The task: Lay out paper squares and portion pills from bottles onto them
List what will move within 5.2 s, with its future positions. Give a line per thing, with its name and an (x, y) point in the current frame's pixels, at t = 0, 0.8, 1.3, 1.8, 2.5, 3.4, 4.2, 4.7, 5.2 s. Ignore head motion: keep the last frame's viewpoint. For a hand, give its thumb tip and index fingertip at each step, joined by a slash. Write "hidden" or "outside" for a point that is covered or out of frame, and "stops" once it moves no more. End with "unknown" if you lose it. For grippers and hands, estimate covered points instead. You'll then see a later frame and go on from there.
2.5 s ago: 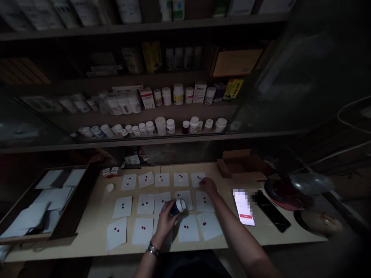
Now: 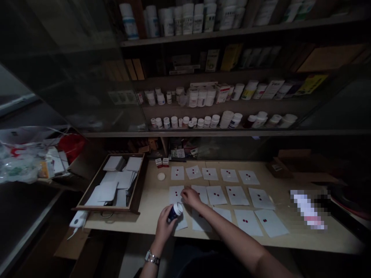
dark blue pill bottle with white neck: (175, 212) (174, 209) (175, 212) (173, 209) (171, 207) (198, 207) (191, 204) (195, 204) (198, 205)
left hand: (175, 218)/(174, 205) (171, 216)/(174, 203) (173, 219)/(175, 205) (173, 215)/(173, 202) (169, 213)/(170, 200) (196, 214)/(198, 201) (189, 211)/(189, 199) (192, 210)/(194, 198) (194, 212)/(197, 200)
right hand: (181, 195)/(180, 197) (180, 209)/(176, 212) (182, 212)/(179, 214) (179, 202)/(177, 203) (180, 195)/(178, 196) (202, 209)/(199, 209) (202, 191)/(198, 189) (200, 205)/(196, 205) (203, 208)/(198, 207)

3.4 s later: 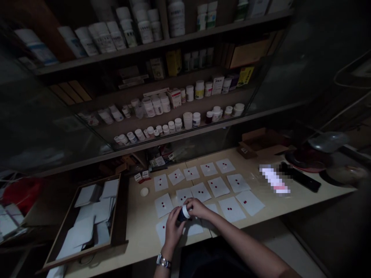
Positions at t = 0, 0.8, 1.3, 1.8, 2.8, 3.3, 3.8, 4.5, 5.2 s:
dark blue pill bottle with white neck: (183, 214) (177, 214) (181, 212) (184, 212) (179, 213) (196, 210) (201, 206) (198, 206) (198, 204)
left hand: (183, 222)/(182, 208) (176, 221)/(173, 209) (179, 219)/(178, 206) (181, 220)/(182, 206) (178, 221)/(178, 207) (194, 219)/(194, 205) (200, 214)/(199, 200) (196, 213)/(194, 200) (197, 211)/(196, 199)
right hand: (188, 214)/(185, 215) (186, 194)/(183, 194) (186, 211)/(183, 212) (190, 213)/(185, 213) (186, 209)/(184, 209) (203, 210)/(199, 210) (208, 206)/(204, 208) (202, 188)/(200, 190) (204, 203)/(202, 205)

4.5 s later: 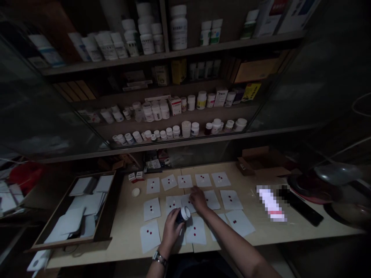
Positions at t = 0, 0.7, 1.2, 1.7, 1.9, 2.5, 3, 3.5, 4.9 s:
dark blue pill bottle with white neck: (183, 215) (184, 213) (184, 217) (182, 214) (181, 214) (203, 221) (217, 218) (211, 213) (206, 215)
left hand: (180, 222)/(180, 208) (181, 221)/(183, 208) (183, 225)/(183, 210) (179, 222)/(179, 208) (177, 222)/(178, 208) (201, 228)/(203, 214) (217, 226)/(216, 211) (211, 220)/(211, 207) (202, 222)/(203, 208)
right hand: (192, 197)/(190, 199) (190, 213)/(187, 215) (191, 217)/(188, 219) (190, 204)/(188, 206) (190, 203)/(188, 204) (210, 222)/(206, 221) (221, 221)/(217, 221) (215, 214)/(208, 214) (214, 202)/(212, 204)

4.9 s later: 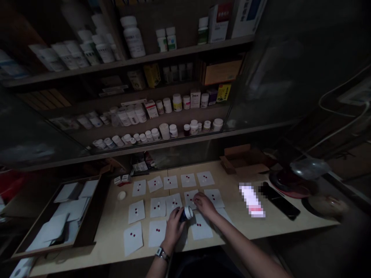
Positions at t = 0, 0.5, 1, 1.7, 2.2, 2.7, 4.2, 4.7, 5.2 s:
dark blue pill bottle with white neck: (186, 215) (183, 210) (186, 209) (188, 215) (185, 211) (185, 210) (209, 207) (209, 206) (212, 212)
left hand: (182, 222)/(183, 208) (180, 218)/(181, 204) (183, 215)/(185, 204) (186, 222)/(187, 209) (181, 218)/(183, 206) (181, 216)/(182, 204) (206, 216)/(205, 202) (205, 212)/(206, 200) (209, 218)/(211, 206)
right hand: (194, 202)/(192, 204) (193, 193)/(191, 194) (192, 208)/(187, 210) (195, 217)/(190, 217) (195, 201)/(192, 201) (195, 197)/(192, 196) (221, 195)/(219, 198) (217, 200)/(214, 201) (218, 216)/(215, 216)

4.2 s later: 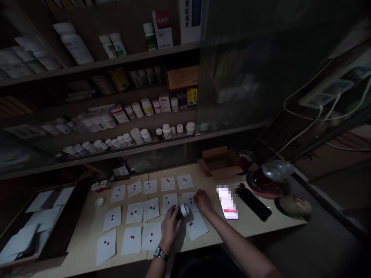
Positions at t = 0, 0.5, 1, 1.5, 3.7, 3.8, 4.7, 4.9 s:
dark blue pill bottle with white neck: (182, 212) (183, 210) (184, 216) (181, 217) (113, 254) (112, 252) (94, 253) (93, 254)
left hand: (178, 220)/(179, 206) (179, 217)/(181, 205) (181, 222)/(183, 210) (178, 223)/(178, 211) (112, 261)/(113, 245) (111, 261)/(112, 245) (92, 263)/(94, 245) (91, 262)/(93, 246)
right hand: (197, 199)/(195, 201) (191, 204)/(189, 205) (192, 220)/(189, 220) (193, 202)/(191, 204) (121, 254)/(119, 255) (118, 253)/(116, 255) (105, 253)/(102, 256) (101, 253)/(97, 258)

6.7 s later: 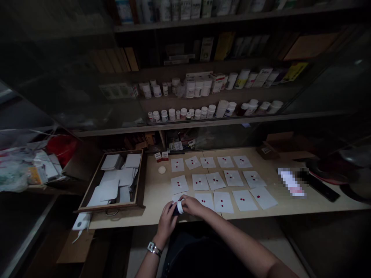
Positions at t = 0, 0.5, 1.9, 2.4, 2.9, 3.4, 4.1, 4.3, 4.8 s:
dark blue pill bottle with white neck: (177, 208) (177, 210) (177, 208) (178, 211) (181, 211) (182, 210) (186, 207) stops
left hand: (174, 215)/(177, 203) (173, 217)/(176, 205) (174, 214)/(175, 203) (175, 217)/(177, 205) (178, 218)/(180, 205) (181, 216)/(182, 204) (184, 213)/(184, 202) stops
right hand: (182, 209)/(180, 210) (182, 209)/(179, 211) (181, 208)/(179, 210) (184, 212)/(180, 214) (188, 211)/(185, 212) (189, 209)/(185, 211) (201, 196)/(200, 198) (200, 197)/(199, 199) (205, 194)/(203, 196)

